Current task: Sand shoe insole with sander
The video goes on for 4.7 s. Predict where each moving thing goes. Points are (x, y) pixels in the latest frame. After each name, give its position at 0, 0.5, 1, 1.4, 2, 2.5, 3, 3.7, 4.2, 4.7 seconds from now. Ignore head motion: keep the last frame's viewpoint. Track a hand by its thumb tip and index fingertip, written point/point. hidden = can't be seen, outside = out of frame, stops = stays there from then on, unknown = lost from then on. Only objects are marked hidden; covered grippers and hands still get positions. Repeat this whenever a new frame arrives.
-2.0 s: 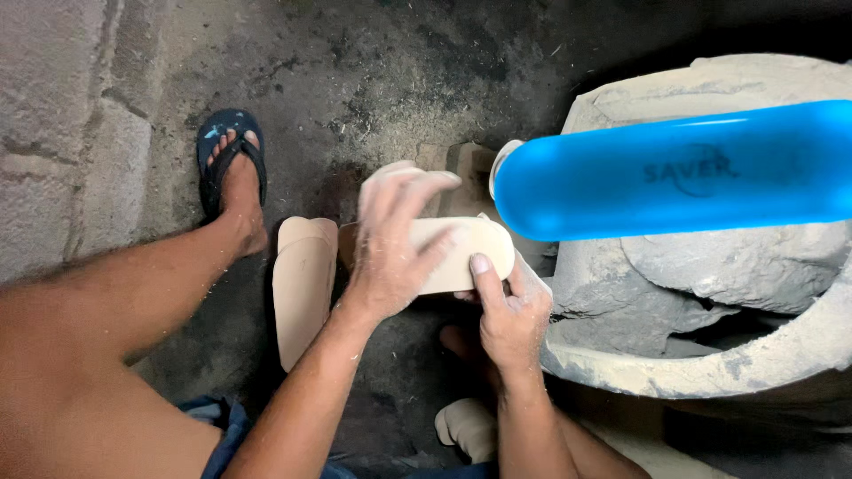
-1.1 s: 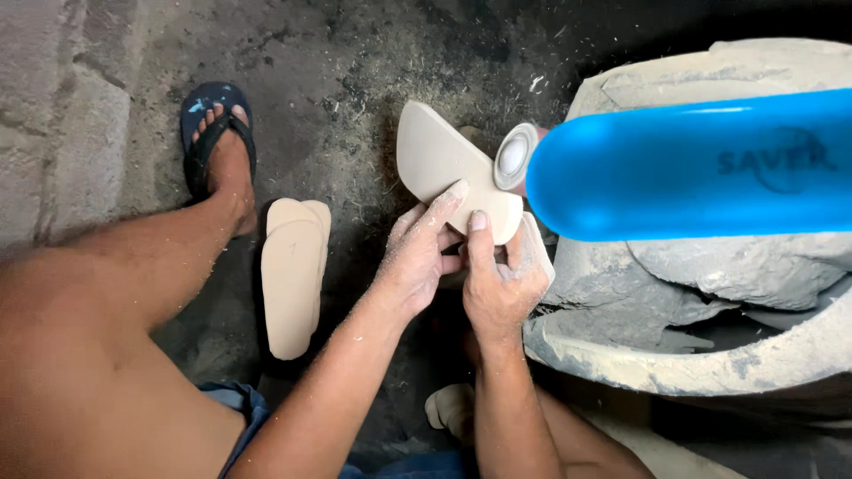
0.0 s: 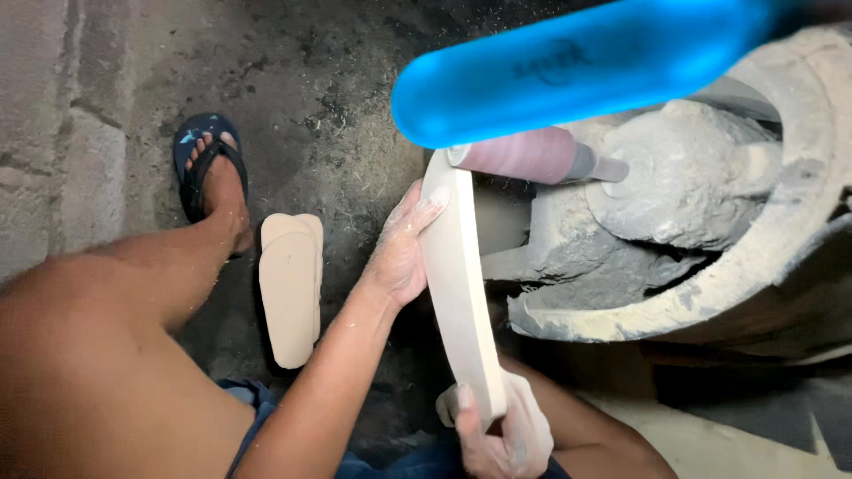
beige shoe insole: (459, 282) (393, 301) (409, 320) (427, 328) outside (577, 457) hidden hidden hidden hidden
beige shoe insole: (288, 298) (288, 298) (288, 298) (288, 298) (321, 299) (319, 291) (365, 237) (413, 132) (445, 155) (464, 276)
left hand: (442, 201)/(450, 183) (334, 226)/(363, 187) (358, 234)/(415, 237) (360, 250)/(437, 241) (326, 233)/(299, 212) (339, 313)/(295, 266) (381, 243)/(327, 197) (423, 140)/(400, 131) (446, 131)/(443, 131) (454, 189)/(465, 171)
right hand: (467, 389)/(472, 385) (429, 403)/(435, 351) (428, 398)/(425, 355) (495, 382)/(445, 365) outside (553, 475)/(551, 477) (500, 346)/(525, 326) (421, 191)/(432, 185) (444, 224)/(456, 215) (460, 357)/(474, 334)

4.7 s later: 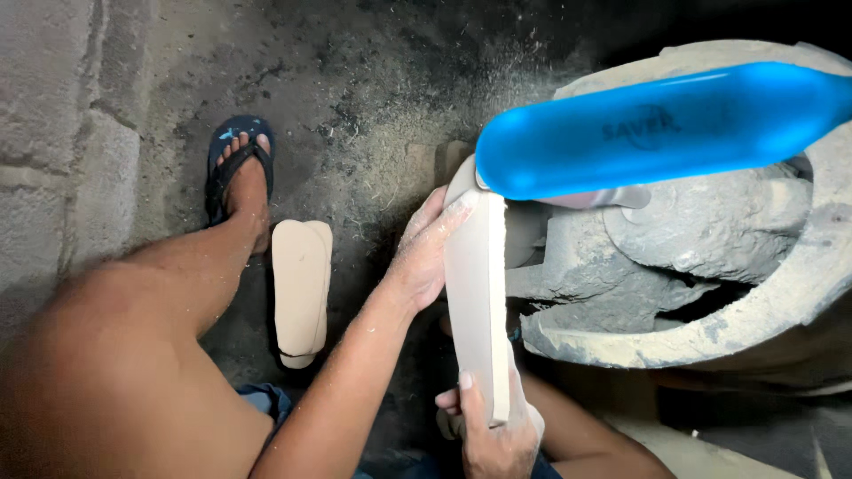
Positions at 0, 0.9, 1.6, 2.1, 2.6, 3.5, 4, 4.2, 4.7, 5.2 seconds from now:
beige shoe insole: (475, 293) (463, 182) (465, 281) (454, 254) (471, 281) (419, 261) (434, 258) (432, 253) (432, 260) (426, 253)
left hand: (469, 205)/(479, 186) (454, 142)/(461, 139) (462, 202)/(467, 179) (417, 166)/(415, 180) (450, 177)/(459, 167) (439, 187)/(437, 211) (461, 189)/(448, 214) (454, 165)/(453, 196) (460, 197)/(447, 197) (453, 159)/(445, 200)
right hand: (468, 374)/(481, 350) (462, 257)/(463, 249) (453, 375)/(475, 343) (476, 335)/(493, 309) (488, 368)/(503, 342) (430, 202)/(441, 230) (460, 209)/(463, 242) (449, 191)/(460, 227) (455, 206)/(459, 240) (452, 190)/(457, 230)

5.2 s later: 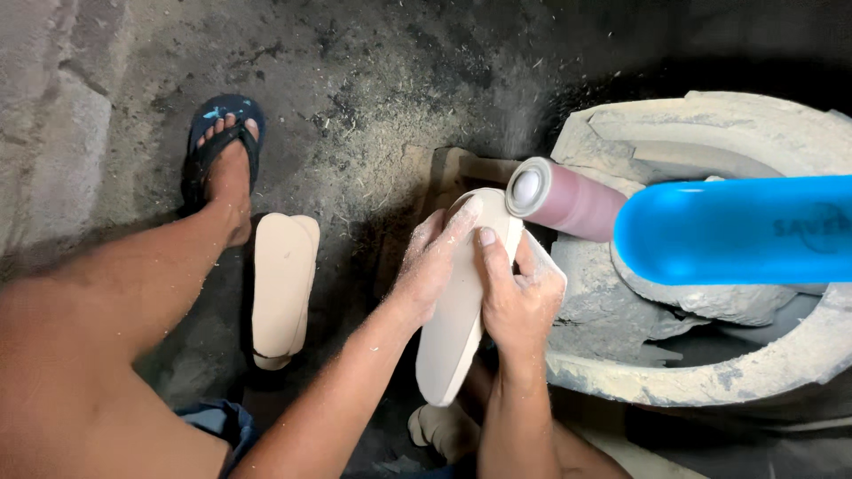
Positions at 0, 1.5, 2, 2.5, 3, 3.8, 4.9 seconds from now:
beige shoe insole: (462, 295) (459, 243) (440, 234) (452, 193) (476, 217) (471, 197) (502, 323)
left hand: (496, 197)/(478, 235) (485, 219)/(457, 201) (507, 259)/(486, 206) (462, 189)/(453, 189) (478, 221)/(477, 205) (468, 181)/(461, 168) (501, 252)/(510, 215)
right hand: (488, 226)/(487, 268) (515, 258)/(511, 271) (506, 273)/(507, 274) (484, 216)/(488, 237) (503, 268)/(502, 281) (499, 258)/(504, 292) (500, 434)/(507, 467)

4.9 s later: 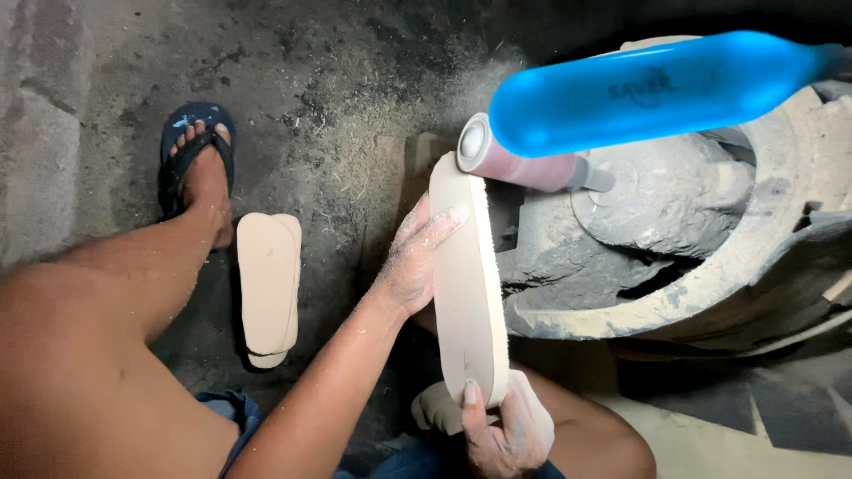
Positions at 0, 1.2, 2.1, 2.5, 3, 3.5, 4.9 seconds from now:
beige shoe insole: (469, 279) (462, 240) (425, 262) (432, 249) (441, 253) (423, 230) (409, 168)
left hand: (460, 212)/(468, 179) (450, 165)/(461, 158) (435, 180)/(422, 180) (452, 140)/(443, 149) (463, 191)/(470, 191) (431, 185)/(430, 201) (429, 168)/(427, 202)
right hand: (475, 382)/(487, 415) (476, 307)/(485, 331) (432, 226)/(447, 255) (441, 205)/(462, 246) (449, 251)/(453, 262) (439, 194)/(447, 225) (449, 181)/(450, 198)

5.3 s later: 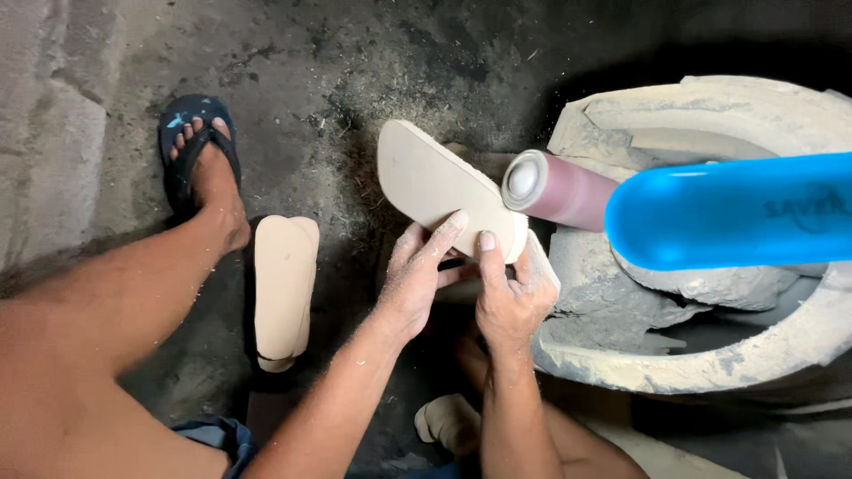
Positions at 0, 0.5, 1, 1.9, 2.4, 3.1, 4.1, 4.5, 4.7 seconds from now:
beige shoe insole: (447, 190) (446, 198) (456, 194) (489, 239) (450, 176) (499, 258) (448, 325) (466, 277) (465, 280)
left hand: (469, 214)/(464, 217) (463, 215)/(460, 236) (480, 220)/(476, 219) (502, 302)/(491, 261) (462, 185)/(452, 178) (484, 213)/(486, 201) (458, 260)/(458, 231) (488, 192)/(491, 210) (485, 193)/(487, 212)
right hand: (487, 225)/(485, 237) (484, 223)/(485, 238) (496, 238)/(494, 247) (528, 336)/(532, 328) (487, 230)/(488, 258) (517, 361)/(520, 356) (474, 301)/(476, 306) (483, 213)/(488, 239) (494, 218)/(490, 251)

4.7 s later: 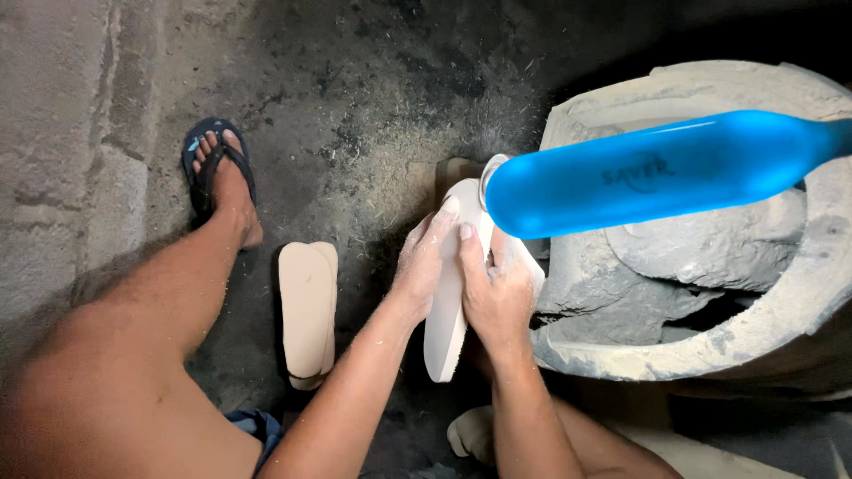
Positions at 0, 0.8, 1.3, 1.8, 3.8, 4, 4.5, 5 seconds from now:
beige shoe insole: (453, 279) (444, 223) (435, 200) (452, 219) (491, 312) (479, 318) (445, 287) (450, 272)
left hand: (464, 196)/(472, 214) (393, 209)/(352, 203) (436, 200)/(446, 222) (447, 220)/(451, 220) (483, 245)/(493, 221) (497, 268)/(494, 230) (456, 225)/(457, 216) (467, 205)/(473, 217)
right hand: (469, 217)/(473, 250) (464, 241)/(477, 259) (455, 200)/(462, 231) (469, 249)/(464, 271) (480, 416)/(497, 414) (462, 414)/(477, 399) (452, 248)/(466, 273) (458, 223)/(468, 259)

